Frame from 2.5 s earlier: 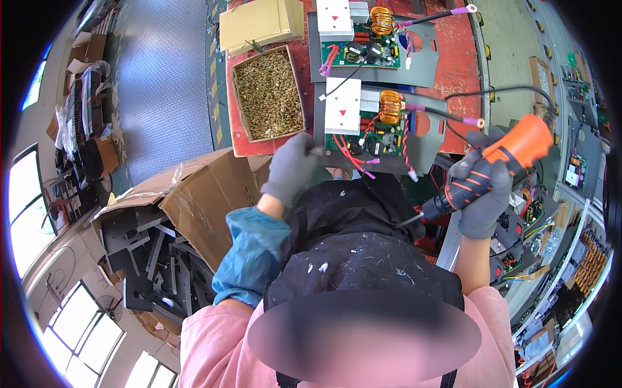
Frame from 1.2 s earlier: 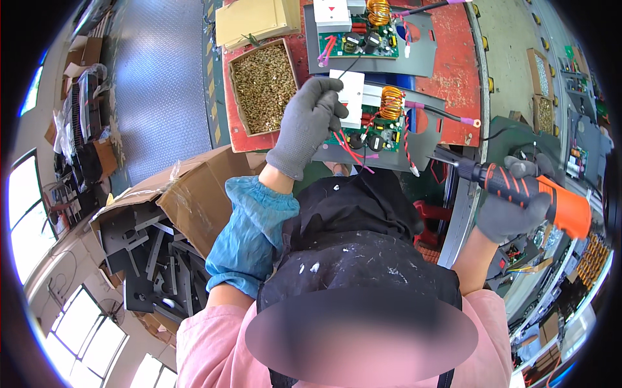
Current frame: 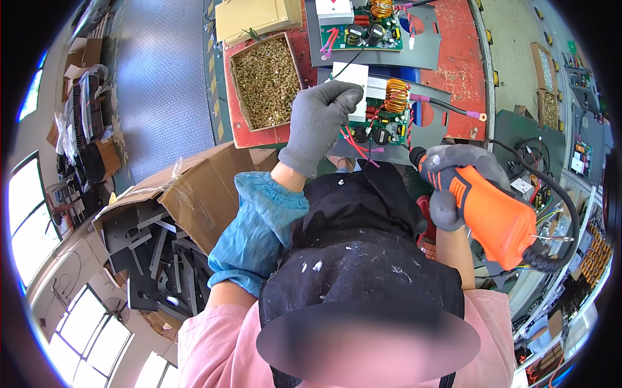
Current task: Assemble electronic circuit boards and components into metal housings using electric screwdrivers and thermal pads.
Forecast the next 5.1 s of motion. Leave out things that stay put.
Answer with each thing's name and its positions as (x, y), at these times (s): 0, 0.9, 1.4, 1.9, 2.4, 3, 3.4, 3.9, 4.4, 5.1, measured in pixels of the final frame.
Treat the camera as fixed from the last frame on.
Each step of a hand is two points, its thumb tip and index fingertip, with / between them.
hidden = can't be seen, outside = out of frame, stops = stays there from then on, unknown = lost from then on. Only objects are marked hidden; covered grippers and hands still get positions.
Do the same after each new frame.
orange electric screwdriver: (481, 206) (525, 95) (436, 23) (351, 2) (360, 12) (355, 13) (358, 16) (370, 26) (364, 55) (366, 19)
left hand: (356, 93)/(357, 90) (304, 83)/(332, 105) (289, 85)/(329, 108) (284, 107)/(321, 120) (307, 116)/(321, 110) (313, 108)/(327, 101) (313, 103)/(325, 101) (309, 109)/(319, 105) (299, 108)/(318, 116) (300, 116)/(318, 128)

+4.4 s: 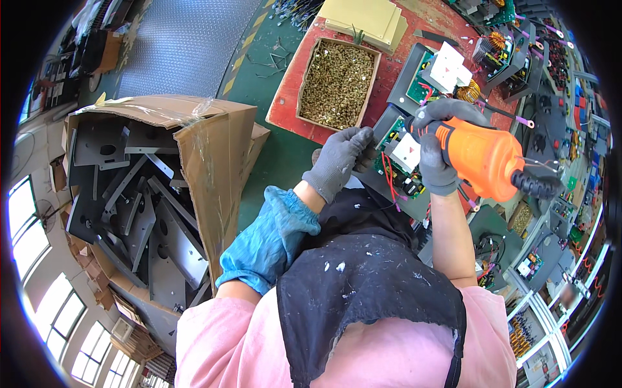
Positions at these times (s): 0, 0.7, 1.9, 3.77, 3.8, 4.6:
orange electric screwdriver: (474, 155) (488, 133) (492, 129) (552, 189) (550, 186) (539, 169)
circuit board on gray metal plate: (439, 82) (439, 82) (439, 82) (439, 82) (439, 82) (451, 99)
left hand: (365, 128)/(373, 143) (363, 136)/(368, 154) (398, 107)/(401, 129) (442, 70)/(429, 82) (439, 68)/(424, 77) (435, 74)/(411, 72)
right hand: (421, 126)/(432, 110) (450, 114)/(465, 92) (439, 126)/(465, 85) (545, 179)/(555, 163) (542, 175)/(553, 159) (528, 153)/(542, 138)

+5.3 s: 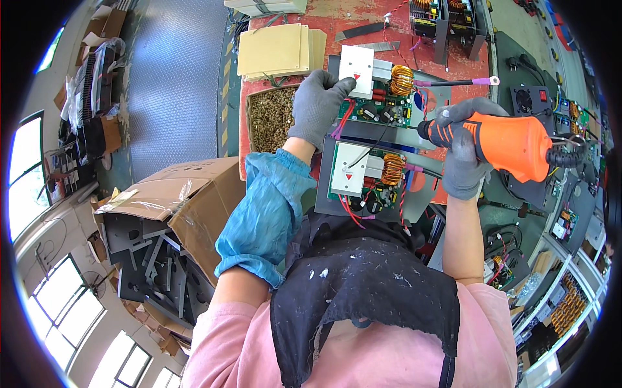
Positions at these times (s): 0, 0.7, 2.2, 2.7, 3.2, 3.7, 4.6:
orange electric screwdriver: (491, 142) (535, 189) (544, 167) (544, 153) (513, 67) (495, 45) (494, 58)
circuit board on gray metal plate: (387, 97) (392, 94) (392, 94) (392, 94) (385, 100) (386, 98) (394, 110)
left hand: (354, 83)/(334, 90) (355, 93)/(366, 94) (372, 79)/(400, 99) (375, 77)/(406, 99) (340, 87)/(335, 98) (345, 86)/(336, 97) (356, 101)/(347, 111)
right hand: (455, 127)/(464, 106) (559, 235)/(573, 147) (571, 239)/(591, 139) (573, 212)/(590, 120) (494, 53)/(506, 33) (463, 32)/(472, 18) (465, 52)/(471, 32)

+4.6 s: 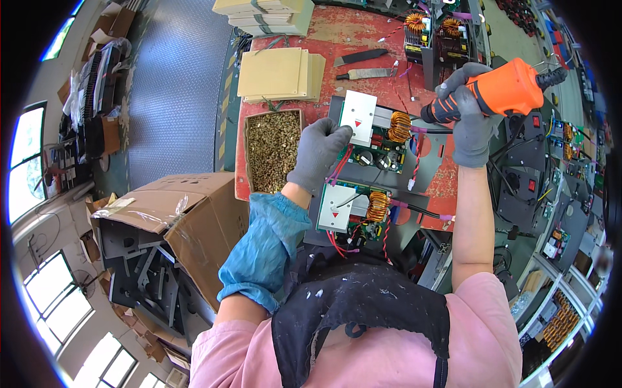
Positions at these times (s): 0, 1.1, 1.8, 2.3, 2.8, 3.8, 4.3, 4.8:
orange electric screwdriver: (486, 95) (482, 91) (466, 184) (430, 207) (372, 58) (372, 47) (369, 37) (354, 66)
circuit board on gray metal plate: (385, 141) (367, 142) (367, 142) (367, 142) (365, 145) (382, 141) (380, 138) (380, 143)
left hand: (349, 130)/(340, 140) (309, 143)/(322, 136) (306, 132)/(329, 145) (309, 136)/(327, 146) (317, 141)/(323, 149) (343, 163)/(330, 161) (343, 162)/(330, 160) (331, 158)/(326, 157)
right hand: (457, 89)/(465, 67) (455, 92)/(460, 54) (524, 230)/(527, 93) (468, 271)/(494, 123) (333, 59)/outside (341, 48)/(342, 21) (335, 38)/(343, 3) (331, 73)/(326, 33)

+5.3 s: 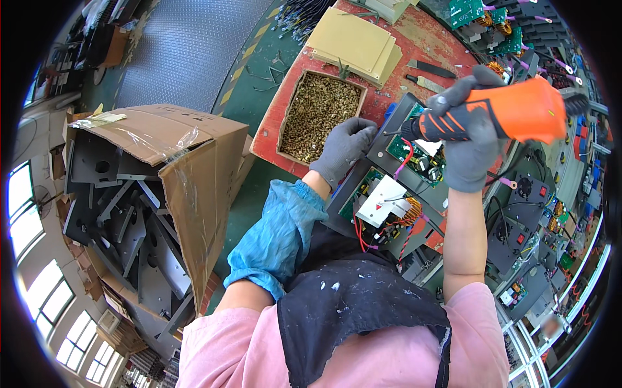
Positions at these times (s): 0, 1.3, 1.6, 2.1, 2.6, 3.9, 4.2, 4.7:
orange electric screwdriver: (491, 113) (523, 109) (506, 90) (499, 87) (552, 171) (457, 196) stops
circuit board on gray metal plate: (423, 155) (431, 151) (429, 150) (428, 151) (428, 148) (428, 148) (432, 153) (415, 145)
left hand: (373, 129)/(374, 132) (396, 149)/(381, 142) (389, 155)/(376, 144) (389, 154)/(375, 143) (377, 146)/(364, 134) (395, 180)/(405, 152) (423, 156)/(434, 118) (432, 131)/(438, 109)
right hand: (475, 111)/(471, 68) (511, 95)/(520, 66) (481, 72)/(496, 50) (466, 75)/(480, 57) (545, 155)/(559, 116) (432, 213)/(431, 209) (480, 188)/(493, 182) (467, 144)/(466, 142)

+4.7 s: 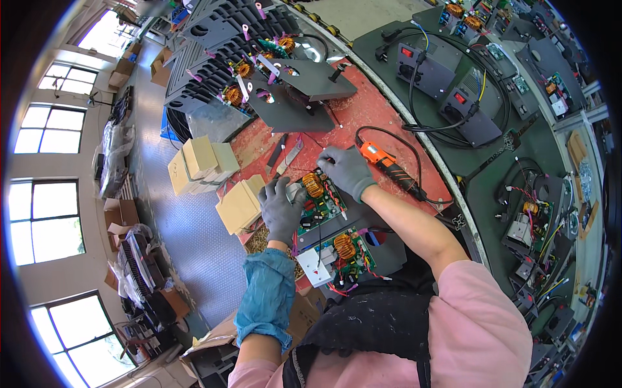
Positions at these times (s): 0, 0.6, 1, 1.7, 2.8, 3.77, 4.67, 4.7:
circuit board on gray metal plate: (350, 256) (350, 256) (350, 256) (350, 256) (353, 253) (550, 168) (524, 78) (524, 75)
circuit board on gray metal plate: (323, 199) (326, 196) (319, 195) (305, 186) (306, 170) (385, 137) (518, 137) (518, 137)
left hand: (302, 193)/(287, 181) (298, 196)/(284, 182) (294, 192)/(276, 180) (282, 184)/(266, 170) (279, 175)/(277, 165) (360, 150)/(349, 129) (488, 23)/(475, 23) (478, 38)/(465, 38)
right hand: (321, 163)/(323, 160) (397, 157)/(403, 142) (433, 165)/(443, 151) (453, 199)/(459, 186) (362, 268)/(358, 270) (558, 176)/(553, 179) (543, 100)/(530, 92) (543, 101)/(530, 94)

